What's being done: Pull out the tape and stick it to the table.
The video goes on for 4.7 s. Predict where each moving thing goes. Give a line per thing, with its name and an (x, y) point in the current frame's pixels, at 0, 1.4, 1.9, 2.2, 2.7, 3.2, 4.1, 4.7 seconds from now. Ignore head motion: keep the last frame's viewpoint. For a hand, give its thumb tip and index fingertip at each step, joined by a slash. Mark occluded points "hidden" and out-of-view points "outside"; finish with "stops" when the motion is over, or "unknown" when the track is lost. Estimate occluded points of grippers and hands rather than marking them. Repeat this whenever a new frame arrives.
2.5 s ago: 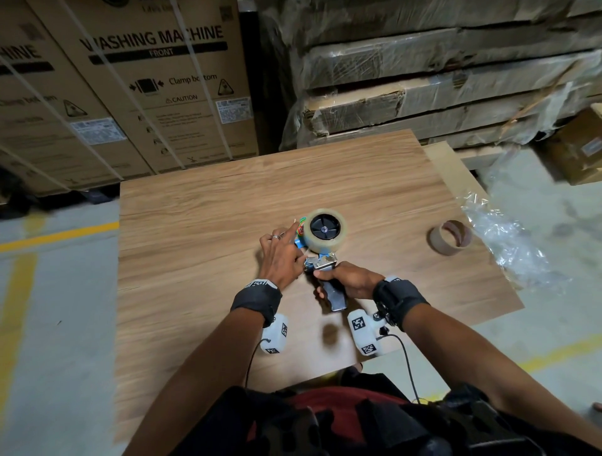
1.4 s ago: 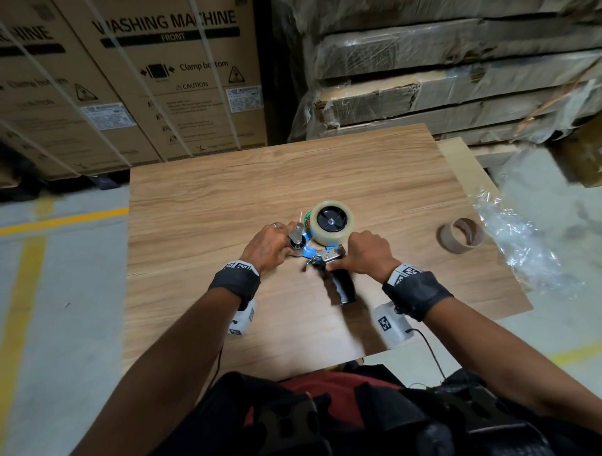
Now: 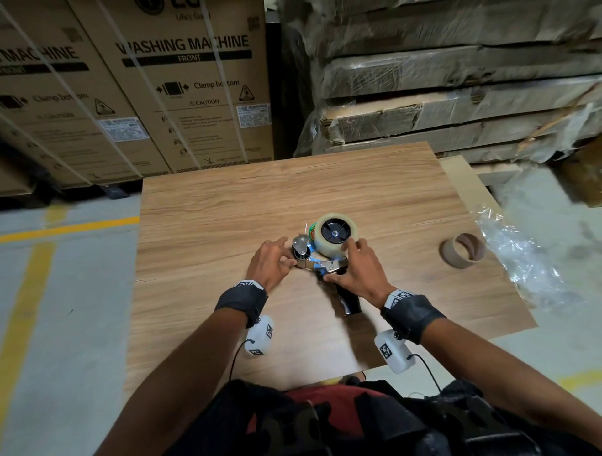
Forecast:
tape dispenser with clear tape roll: (329, 254) (329, 248) (349, 237) (357, 234) (362, 240) (357, 246) (341, 279) (340, 286)
left hand: (295, 263)/(294, 262) (289, 237)/(289, 241) (301, 253)/(303, 234) (324, 261)/(320, 238) (324, 258)/(325, 244) (313, 263)/(319, 267) (304, 283)/(310, 276) (307, 284)/(312, 275)
right hand: (325, 279)/(345, 253) (335, 257)/(335, 262) (346, 257)/(346, 263) (350, 262)/(351, 267) (354, 266)/(355, 272) (346, 276)/(355, 291) (334, 313)/(348, 326) (334, 321)/(348, 332)

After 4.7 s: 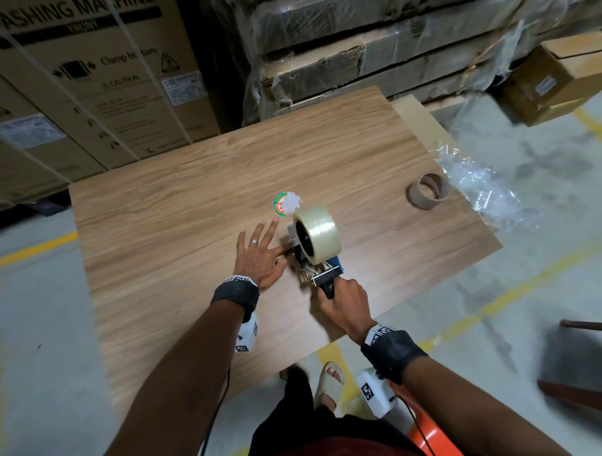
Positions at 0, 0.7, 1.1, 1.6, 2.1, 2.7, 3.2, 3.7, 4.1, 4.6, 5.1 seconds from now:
tape dispenser with clear tape roll: (317, 254) (334, 289) (334, 287) (338, 298) (348, 318) (350, 323) (362, 343) (365, 357) (367, 362) (366, 394) (383, 383)
left hand: (283, 260)/(287, 249) (286, 264)/(298, 235) (299, 278)/(303, 268) (301, 276)/(303, 264) (311, 296)/(313, 278) (316, 309)/(316, 293) (328, 319)/(322, 288) (335, 332)/(326, 298) (332, 334)/(327, 300) (320, 336)/(329, 304) (319, 344)/(326, 311)
right hand: (318, 290)/(334, 297) (338, 329)/(360, 337) (332, 329)/(340, 341) (342, 335)/(351, 345) (354, 360)/(359, 373) (359, 366)/(364, 368) (372, 389)/(374, 389) (378, 408)/(377, 405) (379, 412)/(385, 418) (377, 440)/(381, 437) (390, 430)/(393, 436)

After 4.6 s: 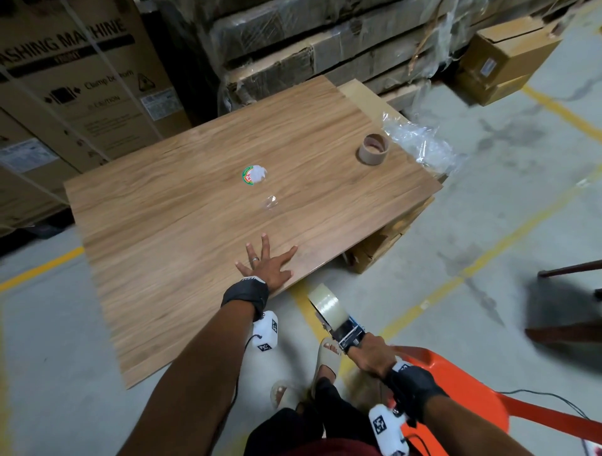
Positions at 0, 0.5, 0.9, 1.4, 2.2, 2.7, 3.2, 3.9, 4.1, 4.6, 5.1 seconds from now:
tape dispenser with clear tape roll: (336, 318) (344, 297) (360, 280) (352, 230) (325, 187) (305, 156) (282, 119) (280, 110) (285, 109) (295, 106) (297, 100)
left hand: (290, 274)/(295, 248) (290, 280)/(293, 254) (288, 287)/(286, 259) (283, 250)/(277, 225) (266, 208)/(257, 187) (262, 172)/(258, 169) (245, 151)/(249, 135) (246, 124)/(246, 120) (247, 122)/(250, 118) (251, 115)/(255, 117) (253, 102)/(255, 110)
right hand: (346, 350)/(353, 353) (352, 333)/(357, 338) (365, 322)/(369, 319) (345, 271)/(349, 276) (318, 214)/(314, 214) (299, 182)/(297, 184) (274, 144)/(274, 146) (277, 129)/(277, 128) (285, 125)/(285, 125) (297, 120)/(299, 119) (301, 115)/(302, 114)

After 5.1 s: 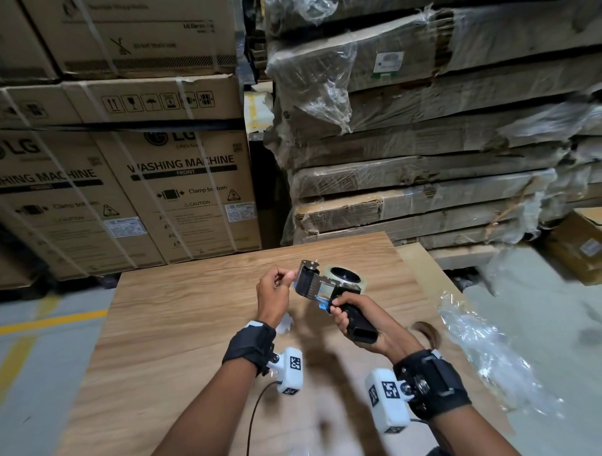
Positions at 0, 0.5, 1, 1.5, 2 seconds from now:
tape dispenser with clear tape roll: (333, 291) (324, 286) (314, 277) (309, 271) (310, 274)
left hand: (291, 273)/(292, 279) (279, 268)/(285, 268) (256, 269)/(262, 267) (248, 281)/(255, 280) (249, 287)/(255, 286)
right hand: (333, 305)/(334, 308) (328, 301)/(328, 305) (311, 297)/(311, 298) (302, 291)/(302, 293) (301, 296)/(305, 305)

